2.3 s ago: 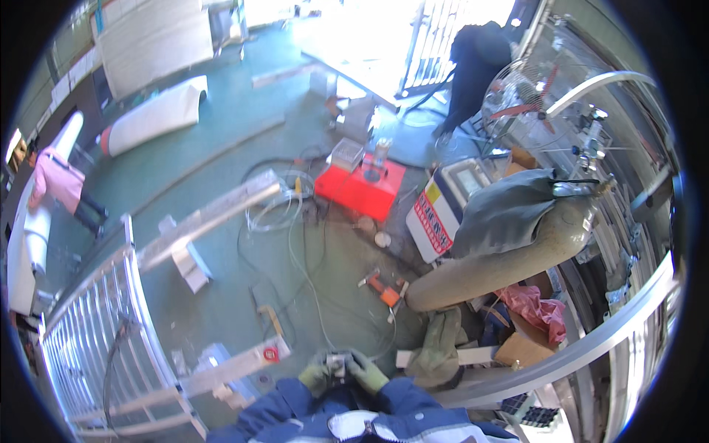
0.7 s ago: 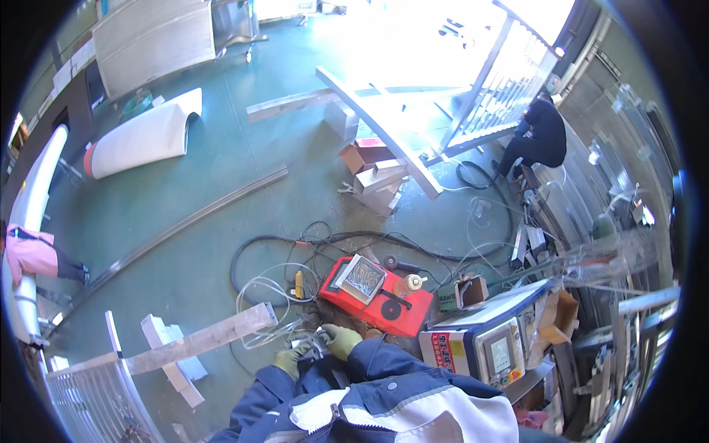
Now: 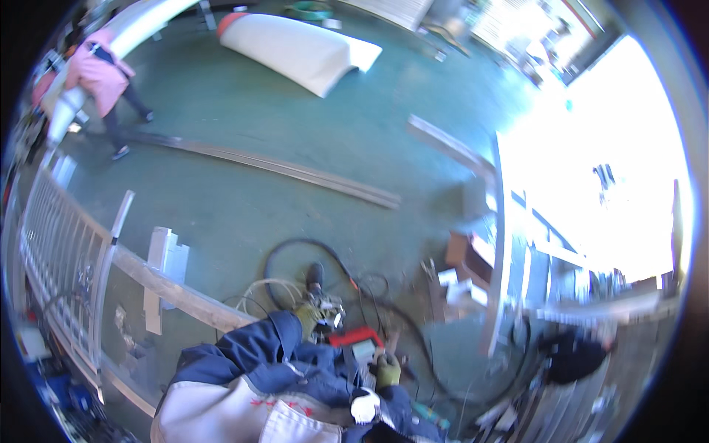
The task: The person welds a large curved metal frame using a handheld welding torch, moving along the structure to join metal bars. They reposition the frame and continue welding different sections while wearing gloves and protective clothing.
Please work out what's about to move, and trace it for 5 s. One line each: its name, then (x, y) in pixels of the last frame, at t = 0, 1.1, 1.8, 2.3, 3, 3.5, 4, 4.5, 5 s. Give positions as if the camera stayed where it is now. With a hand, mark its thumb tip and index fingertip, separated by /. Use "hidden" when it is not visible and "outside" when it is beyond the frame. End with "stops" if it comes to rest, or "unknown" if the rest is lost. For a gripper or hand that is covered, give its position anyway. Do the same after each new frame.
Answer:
short metal tube piece: (327, 313) (222, 173) (166, 167) (133, 177) (134, 169) (119, 182) (108, 184) (76, 183) (78, 175)
left hand: (329, 313)/(330, 305) (221, 164)/(219, 169) (165, 161)/(163, 166) (138, 177)/(139, 184) (128, 170)/(134, 176) (114, 183)/(121, 187) (104, 185)/(111, 190) (72, 184)/(76, 191) (73, 176)/(77, 179)
right hand: (379, 353)/(379, 348) (320, 153)/(320, 152) (234, 117)/(237, 119) (195, 111)/(195, 111) (94, 209)/(95, 210) (101, 217)/(99, 218) (97, 211)/(98, 214) (70, 178)/(75, 183) (74, 170)/(80, 174)

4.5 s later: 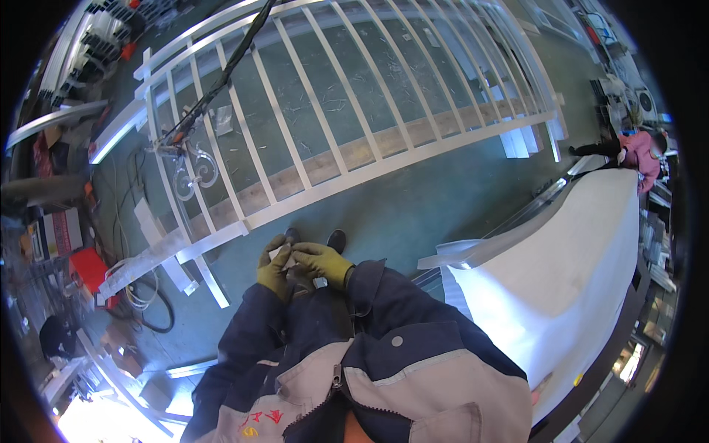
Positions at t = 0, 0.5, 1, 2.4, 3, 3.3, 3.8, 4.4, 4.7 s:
short metal tube piece: (280, 256) (323, 249) (297, 260) hidden hidden hidden hidden hidden hidden
left hand: (285, 247)/(282, 237) (329, 241)/(330, 236) (300, 249)/(301, 247) (242, 196)/(240, 202) (243, 201)/(243, 203) (245, 204)/(246, 206) (242, 194)/(243, 200) stops
right hand: (298, 252)/(291, 249) (335, 252)/(332, 248) (315, 239)/(317, 236) (317, 226)/(319, 226) stops

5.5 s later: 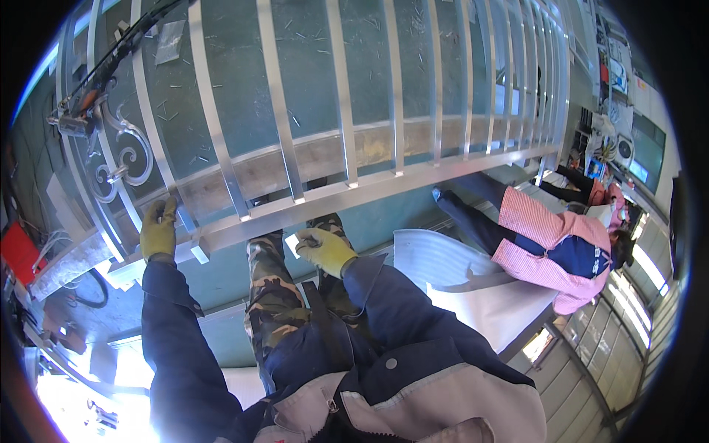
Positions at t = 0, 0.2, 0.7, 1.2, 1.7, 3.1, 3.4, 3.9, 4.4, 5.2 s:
short metal tube piece: (294, 244) (319, 240) (372, 226) (424, 183) (431, 161) hidden (448, 180) stops
short metal tube piece: hidden hidden hidden hidden hidden (325, 216) (363, 227) (389, 247) (405, 232) (453, 224)
left hand: (172, 200)/(166, 204) (174, 222)/(166, 222) (293, 267)/(284, 263) (300, 283)/(292, 282) (306, 286)/(295, 286) (341, 198)/(342, 185) (389, 206)/(380, 180) (409, 225)/(401, 196) (408, 224)/(399, 194) (237, 217)/(247, 216)
right hand: (298, 250)/(296, 240) (325, 247)/(323, 235) (372, 229)/(372, 220) (421, 188)/(421, 183) (430, 168)/(437, 159) (396, 217)/(396, 202) (370, 262)/(373, 215) (385, 276)/(379, 238) (400, 248)/(393, 240) (458, 223)/(449, 215)

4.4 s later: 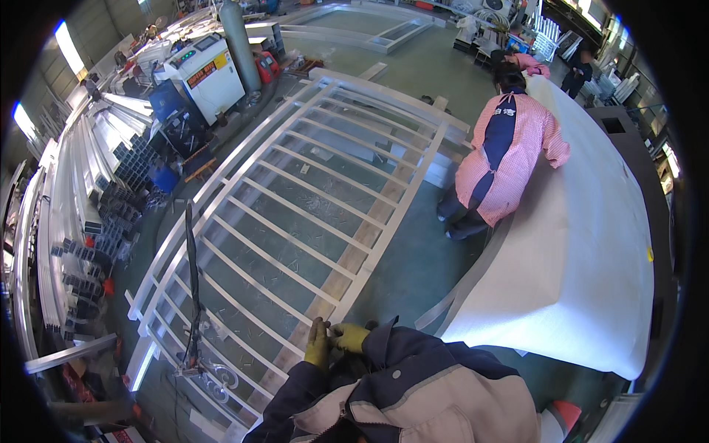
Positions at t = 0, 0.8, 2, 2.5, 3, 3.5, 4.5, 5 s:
short metal tube piece: (330, 331) (394, 291) (401, 246) (401, 246) (398, 246) (396, 245) (389, 247) (387, 249)
left hand: (322, 328)/(318, 319) (292, 382)/(305, 381) (297, 394)/(313, 396) (298, 393)/(313, 395) (295, 394)/(310, 396) (296, 394)/(312, 396) (290, 391)/(304, 395) (290, 388)/(307, 388)
right hand: (325, 340)/(328, 339) (389, 289)/(393, 288) (400, 243)/(400, 247) (401, 243)/(401, 246) (398, 243)/(398, 245) (395, 242)/(395, 244) (388, 243)/(389, 246) (387, 244)/(387, 249)

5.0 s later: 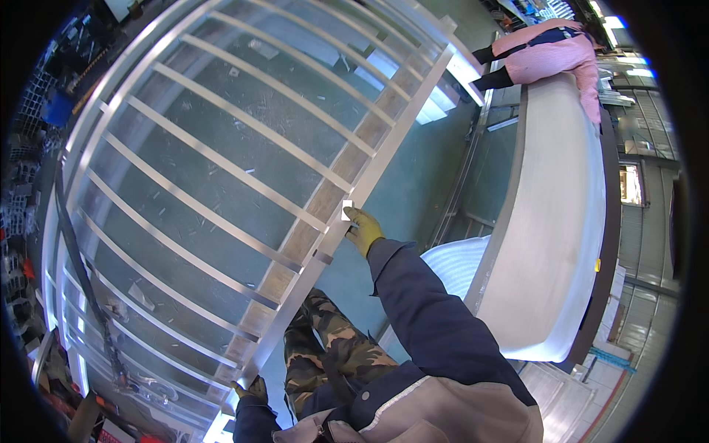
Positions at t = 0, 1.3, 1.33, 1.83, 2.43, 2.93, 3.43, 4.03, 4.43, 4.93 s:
short metal tube piece: (347, 212) (420, 86) (422, 85) hidden hidden hidden hidden hidden hidden hidden
left hand: (229, 380)/(247, 375) (327, 353)/(317, 353) (330, 352)/(319, 350) (293, 321)/(289, 323) (273, 352)/(278, 353) (326, 385)/(332, 381) (320, 410)/(322, 404) (340, 418)/(338, 421) (331, 439)/(338, 432) outside/(319, 441)
right hand: (349, 207)/(346, 209) (421, 92)/(425, 83) (422, 92)/(427, 83) (401, 160)/(412, 153) (356, 254)/(355, 239) (314, 271)/(311, 258) (264, 337)/(263, 326) (140, 373)/(129, 362) (121, 355)/(112, 350) (120, 356)/(115, 350)

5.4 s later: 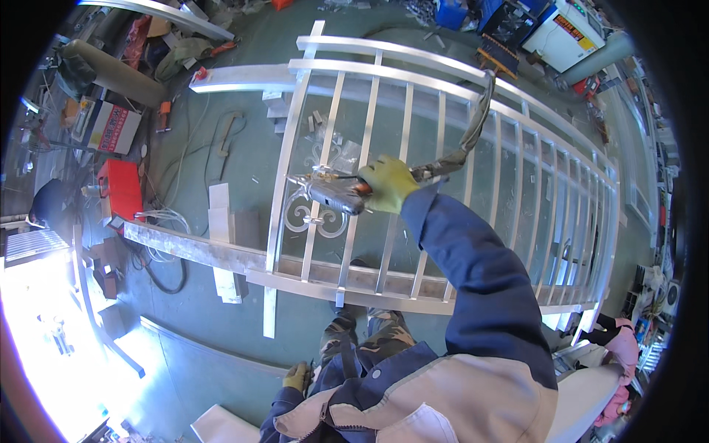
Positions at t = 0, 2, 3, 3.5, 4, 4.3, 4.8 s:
handheld welding torch: (346, 193) hidden (373, 328) (375, 337) (373, 342) (373, 341) (381, 336)
left hand: (301, 364)/(306, 368) (309, 314)/(311, 313) (339, 295)/(337, 293) stops

